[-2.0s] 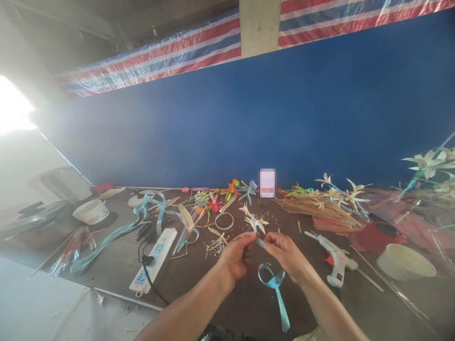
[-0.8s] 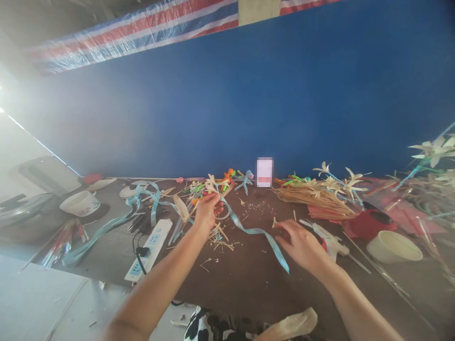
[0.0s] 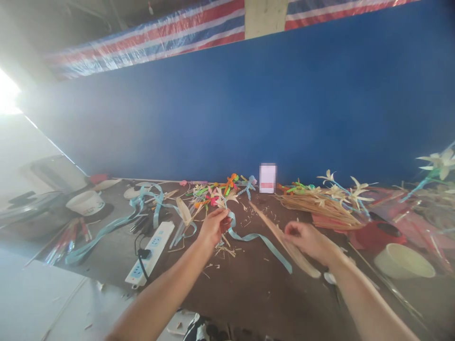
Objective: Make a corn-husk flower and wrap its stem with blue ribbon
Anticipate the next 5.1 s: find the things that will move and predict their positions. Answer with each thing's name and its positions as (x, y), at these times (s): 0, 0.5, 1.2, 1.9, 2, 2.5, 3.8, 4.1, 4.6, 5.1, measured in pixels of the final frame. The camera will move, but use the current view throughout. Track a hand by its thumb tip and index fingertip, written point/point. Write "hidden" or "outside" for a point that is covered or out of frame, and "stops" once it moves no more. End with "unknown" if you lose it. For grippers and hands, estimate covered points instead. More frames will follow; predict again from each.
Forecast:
corn-husk flower on wire stem: (225, 202) (237, 213) (253, 214) (259, 220) (260, 219) (263, 224) (251, 220) (260, 229) (264, 238) (264, 242)
light blue ribbon strip: (259, 237) (248, 240) (265, 253) (275, 261) (276, 261) (276, 266) (265, 271) (267, 296) (271, 293) (289, 300)
long dried corn husk piece: (286, 243) (254, 209) stops
left hand: (229, 212)/(227, 210) (240, 220)/(239, 221) (256, 223)/(254, 223) (264, 228)/(262, 228) (265, 228)/(262, 229) (267, 230)/(268, 234) (252, 226)/(252, 226) (266, 240)/(267, 241) (268, 250)/(269, 250) (269, 252)/(267, 252)
right hand: (285, 235)/(286, 239) (242, 221)/(239, 222) (260, 227)/(258, 227) (269, 231)/(266, 232) (270, 232)/(267, 232) (272, 236)/(270, 238) (277, 260)/(273, 246) (271, 252)/(265, 246) (275, 253)/(275, 258) (278, 252)/(279, 257)

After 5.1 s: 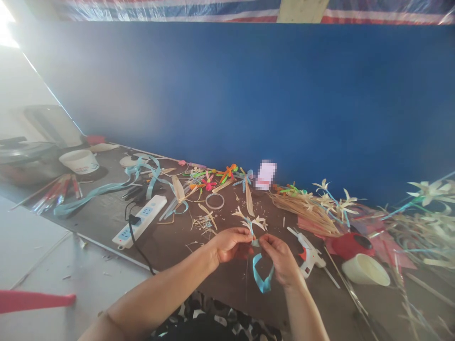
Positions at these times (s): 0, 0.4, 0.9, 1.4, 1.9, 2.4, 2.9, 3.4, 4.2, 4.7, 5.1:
corn-husk flower on wire stem: (251, 229) (251, 230) (252, 229) (250, 228) (249, 227) (242, 228) (234, 218) (233, 206) (253, 232) (249, 228) (245, 230)
light blue ribbon strip: (262, 280) (261, 282) (262, 281) (261, 277) (257, 268) (271, 251) (271, 257) (254, 259) (247, 260) (259, 265) (265, 270)
left hand: (254, 238)/(252, 238) (250, 241)/(253, 240) (250, 241)/(252, 239) (253, 241)/(250, 238) (253, 235)/(252, 235) (249, 236)/(248, 236) (243, 224)/(241, 224) (238, 214)/(237, 215) (253, 242)/(254, 244) (249, 240)/(248, 240) (252, 243)/(252, 243)
right hand: (261, 239)/(260, 245) (261, 240)/(262, 248) (262, 241)/(260, 246) (262, 244)/(260, 247) (258, 248)/(254, 248) (254, 256)/(247, 252) (250, 271)/(240, 247) (266, 256)/(265, 239) (253, 249)/(251, 250) (260, 244)/(259, 247) (263, 246)/(262, 248)

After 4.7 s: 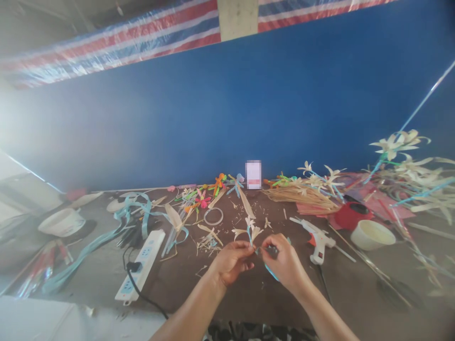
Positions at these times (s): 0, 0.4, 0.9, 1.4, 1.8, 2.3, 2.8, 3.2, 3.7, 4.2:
corn-husk flower on wire stem: (250, 236) (247, 239) (246, 235) (251, 236) (224, 222) (196, 217) (220, 239) (256, 241) (266, 257) (245, 230)
light blue ribbon strip: (271, 272) (278, 275) (279, 274) (276, 275) (271, 251) (272, 247) (270, 274) (264, 279) (288, 262) (270, 258)
left hand: (254, 249)/(252, 248) (257, 251)/(258, 251) (255, 248)/(257, 246) (254, 247)/(256, 257) (230, 231)/(233, 231) (203, 227)/(205, 227) (227, 253)/(230, 255) (262, 256)/(265, 256) (258, 263)/(264, 267) (245, 242)/(249, 242)
right hand: (266, 249)/(265, 252) (269, 250)/(269, 252) (265, 248)/(266, 250) (262, 250)/(267, 253) (287, 261)/(287, 265) (354, 276)/(351, 271) (326, 248)/(321, 242) (275, 261)/(267, 256) (261, 265)/(264, 270) (275, 260)/(278, 261)

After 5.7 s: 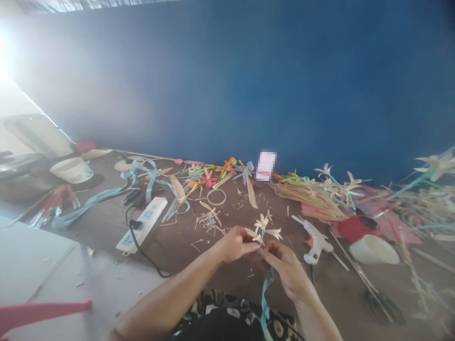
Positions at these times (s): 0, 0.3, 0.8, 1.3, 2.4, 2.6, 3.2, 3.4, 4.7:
corn-husk flower on wire stem: (263, 235) (262, 233) (261, 232) (261, 234) (256, 222) (258, 224) (259, 222) (260, 222) (257, 220)
light blue ribbon strip: (266, 298) (268, 302) (269, 302) (270, 302) (268, 284) (268, 284) (266, 273) (266, 270) (265, 283)
left hand: (262, 248)/(265, 248) (260, 249)/(264, 250) (260, 250)/(262, 250) (258, 249)/(261, 251) (257, 237)/(258, 232) (256, 239)/(256, 240) (252, 236)/(253, 238) (254, 236)/(253, 241) (254, 231)/(252, 236)
right hand: (263, 250)/(268, 257) (263, 250)/(269, 257) (262, 251)/(263, 248) (262, 249)/(267, 256) (260, 235)/(260, 242) (259, 235)/(259, 240) (259, 231)/(259, 236) (260, 231)/(260, 235) (258, 233)/(256, 235)

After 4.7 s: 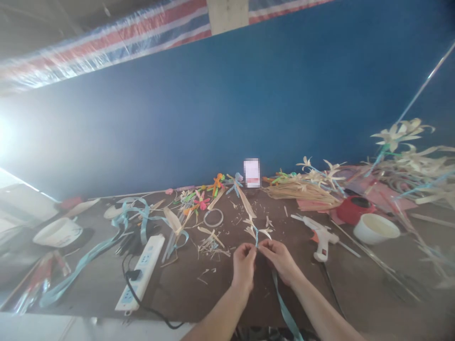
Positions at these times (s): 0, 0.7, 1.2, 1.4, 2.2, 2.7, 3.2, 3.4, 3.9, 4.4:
light blue ribbon strip: (282, 303) (283, 307) (283, 307) (283, 306) (283, 304) (284, 307) (285, 312) (285, 312) (284, 310) (283, 306)
left hand: (257, 247)/(257, 252) (257, 250)/(256, 253) (257, 253)/(257, 251) (255, 251)/(256, 251) (263, 256)/(261, 257) (262, 254)/(261, 253) (262, 252)/(263, 246) (263, 254)/(266, 247) (262, 250)/(261, 246) (263, 251)/(262, 245)
right hand: (261, 247)/(260, 250) (259, 248)/(260, 252) (260, 246)/(263, 251) (261, 247)/(263, 253) stops

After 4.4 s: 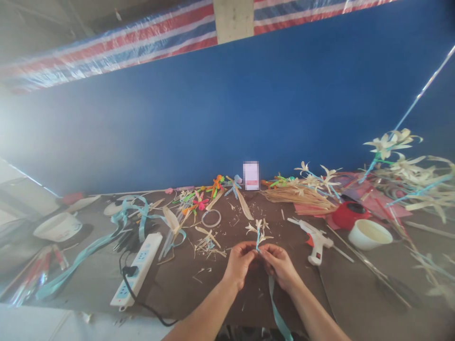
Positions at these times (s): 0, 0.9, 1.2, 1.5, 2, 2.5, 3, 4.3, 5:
corn-husk flower on wire stem: (259, 234) (255, 235) (254, 236) (252, 236) (251, 237) (248, 235) (246, 236) (217, 212) (232, 237)
light blue ribbon strip: (275, 306) (275, 305) (275, 305) (276, 307) (279, 309) (283, 310) (283, 315) (259, 250) (272, 251)
left hand: (258, 251)/(258, 246) (258, 250)/(255, 245) (258, 250)/(255, 245) (256, 245)/(255, 245) (254, 246)/(254, 247) (252, 245)/(252, 248) (251, 245)/(250, 248) (216, 217)/(214, 217) (231, 240)/(233, 241)
right hand: (262, 249)/(261, 255) (259, 252)/(260, 251) (259, 251)/(260, 252) (258, 251)/(259, 252) (257, 253)/(257, 252) (258, 249)/(258, 253) (259, 253)/(258, 256) (274, 279)/(266, 257) (299, 279)/(292, 269)

